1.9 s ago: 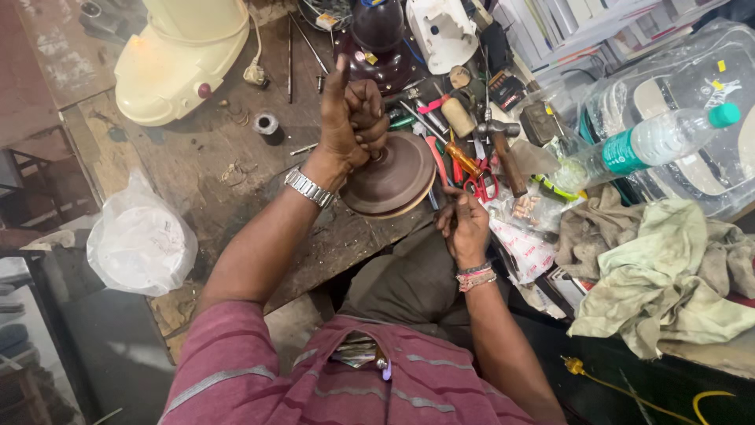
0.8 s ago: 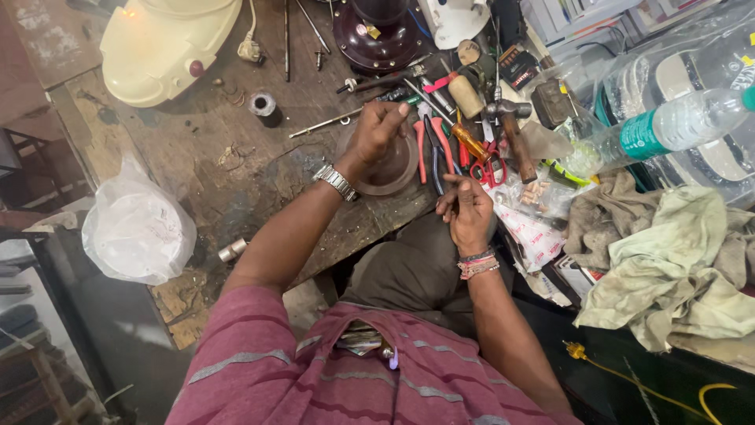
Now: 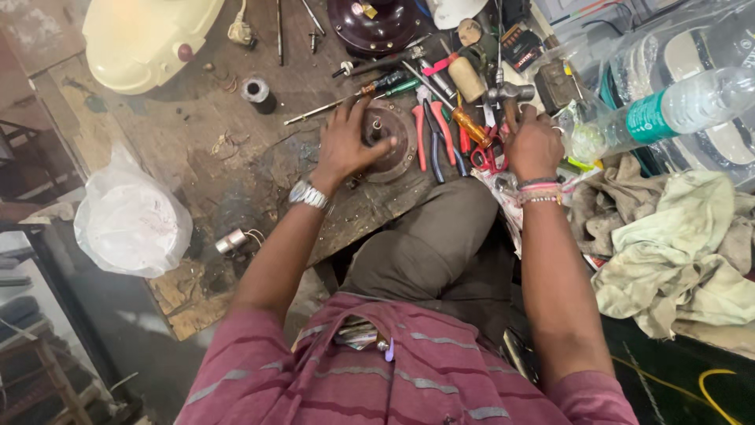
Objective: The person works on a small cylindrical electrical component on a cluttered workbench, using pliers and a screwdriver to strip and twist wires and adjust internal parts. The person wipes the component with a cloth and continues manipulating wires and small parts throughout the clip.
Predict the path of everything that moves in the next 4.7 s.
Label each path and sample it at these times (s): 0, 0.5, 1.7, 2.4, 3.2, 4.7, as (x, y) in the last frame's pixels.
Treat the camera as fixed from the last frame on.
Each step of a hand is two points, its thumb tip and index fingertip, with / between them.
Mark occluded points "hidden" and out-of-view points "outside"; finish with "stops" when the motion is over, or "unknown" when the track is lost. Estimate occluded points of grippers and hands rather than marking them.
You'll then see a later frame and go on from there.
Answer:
round brown motor housing: (385, 141) (387, 138) (373, 130) (405, 165) (417, 145) (387, 153)
wooden-handled hammer: (512, 113) (502, 135) (487, 154) (493, 131) stops
left hand: (391, 145)/(364, 96) (365, 111)/(369, 105) (351, 101)/(363, 101) (407, 93)/(403, 97) outside/(380, 44) (412, 101)/(413, 113)
right hand: (502, 119)/(523, 98) (488, 153)/(485, 142) (466, 166)/(488, 157) (455, 149)/(409, 127) (406, 177)/(414, 140) (466, 141)/(466, 136)

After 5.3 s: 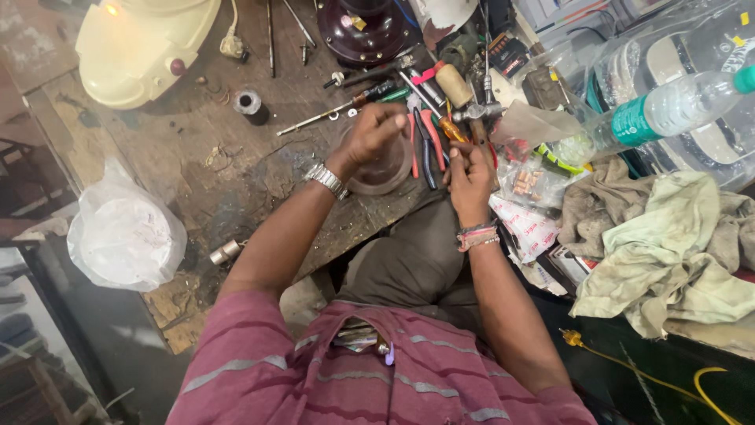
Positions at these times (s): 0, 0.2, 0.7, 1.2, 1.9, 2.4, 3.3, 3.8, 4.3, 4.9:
pale green cloth: (661, 257) (661, 257) (669, 241) (659, 235) (478, 171) (419, 230) (398, 247) (396, 270) stops
left hand: (401, 113)/(403, 131) (399, 116)/(404, 134) (331, 117)/(357, 95) (274, 141)/(346, 110) (431, 194)/(474, 190) (416, 161)/(451, 152) (378, 303)/(375, 250) (346, 195)/(341, 177) (380, 139)/(377, 126) (373, 142)/(379, 128)
right hand: (453, 150)/(451, 145) (501, 169)/(510, 154) (643, 226)/(641, 204) (667, 227)/(669, 196) (466, 198)/(488, 158) (433, 263)/(429, 242) (400, 275)/(396, 251) (448, 249)/(455, 240) (412, 151)/(412, 142) (391, 137)/(390, 129)

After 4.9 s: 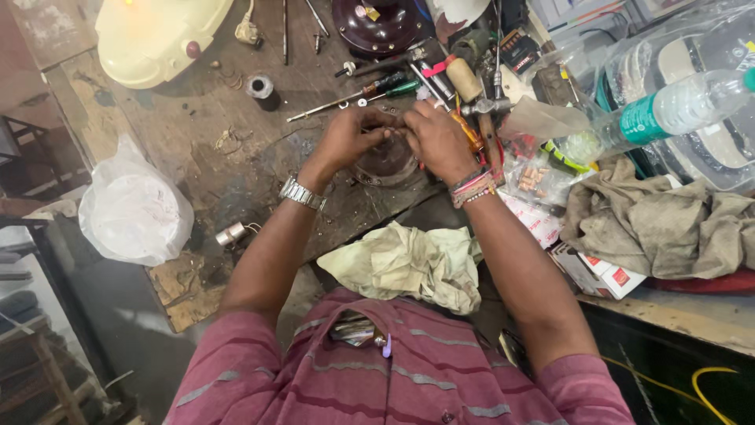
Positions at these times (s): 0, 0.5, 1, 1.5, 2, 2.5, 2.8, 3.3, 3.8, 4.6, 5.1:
right hand: (407, 132)/(407, 123) (403, 130)/(408, 123) (402, 130)/(409, 124) (406, 127)/(408, 129) (406, 132)/(405, 120) (402, 136)/(406, 134) (402, 130)/(406, 118) (412, 106)/(407, 120) (400, 115)/(398, 139) (409, 133)/(408, 122) (405, 132)/(405, 120)

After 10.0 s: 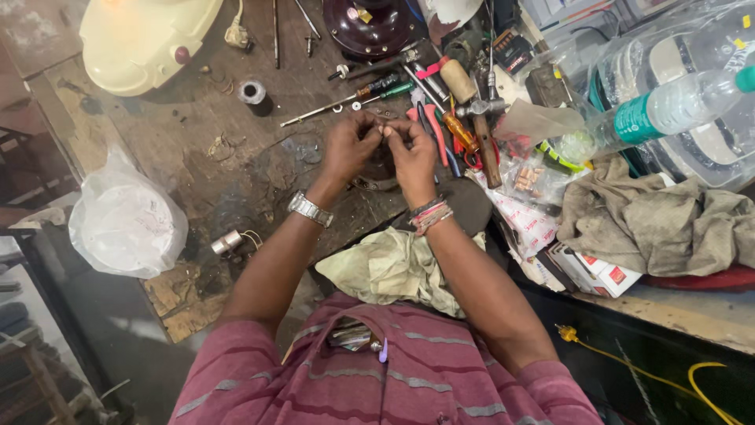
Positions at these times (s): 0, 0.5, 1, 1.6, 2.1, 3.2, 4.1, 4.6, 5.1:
left hand: (379, 129)/(378, 127) (383, 123)/(383, 121) (377, 129)/(377, 128) (378, 125)/(374, 119) (370, 127)/(371, 131) (295, 137)/(293, 146) (379, 176)/(355, 112) (366, 175)/(364, 108) (379, 195)/(360, 128)
right hand: (388, 132)/(388, 127) (388, 145)/(389, 144) (404, 153)/(404, 153) (393, 148)/(400, 129) (401, 135)/(398, 135) (424, 146)/(425, 144) (437, 116)/(440, 104) (437, 110)/(443, 108) (440, 123)/(449, 114)

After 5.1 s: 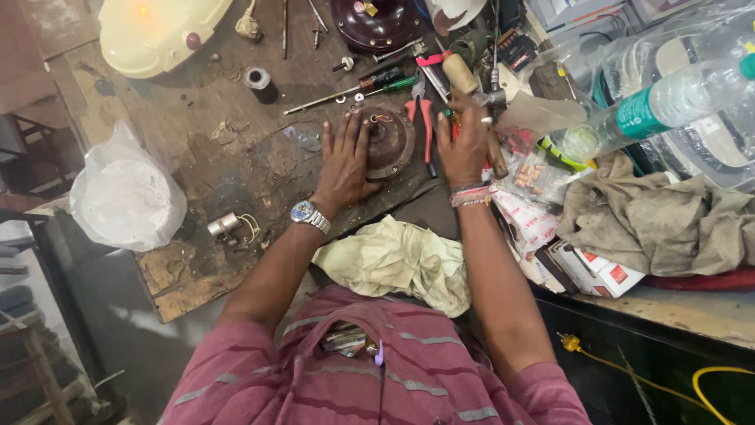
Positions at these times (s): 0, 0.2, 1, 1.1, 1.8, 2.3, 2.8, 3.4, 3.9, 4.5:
round brown motor housing: (380, 142) (382, 133) (378, 133) (378, 132) (377, 133) (375, 135) (360, 131) (354, 132) (364, 134) (361, 137)
small green screwdriver: (448, 114) (449, 117) (410, 117) (411, 108) (392, 108) (386, 108) (379, 109) (373, 104) (392, 110) hidden
left hand: (380, 188)/(364, 119) (374, 169)/(361, 103) (365, 168)/(365, 109) (364, 167)/(364, 108) (374, 171)/(368, 101) (372, 170)/(367, 105) (359, 168)/(352, 104) (359, 78)/(362, 83) (360, 78)/(362, 86) (370, 83)/(366, 91)
right hand: (443, 116)/(453, 107) (450, 119)/(461, 109) (405, 119)/(412, 102) (408, 116)/(409, 99) (399, 117)/(396, 105) (392, 111)/(394, 105) (381, 117)/(384, 106) (372, 114)/(378, 103) (394, 115)/(392, 103) (389, 119)/(382, 111)

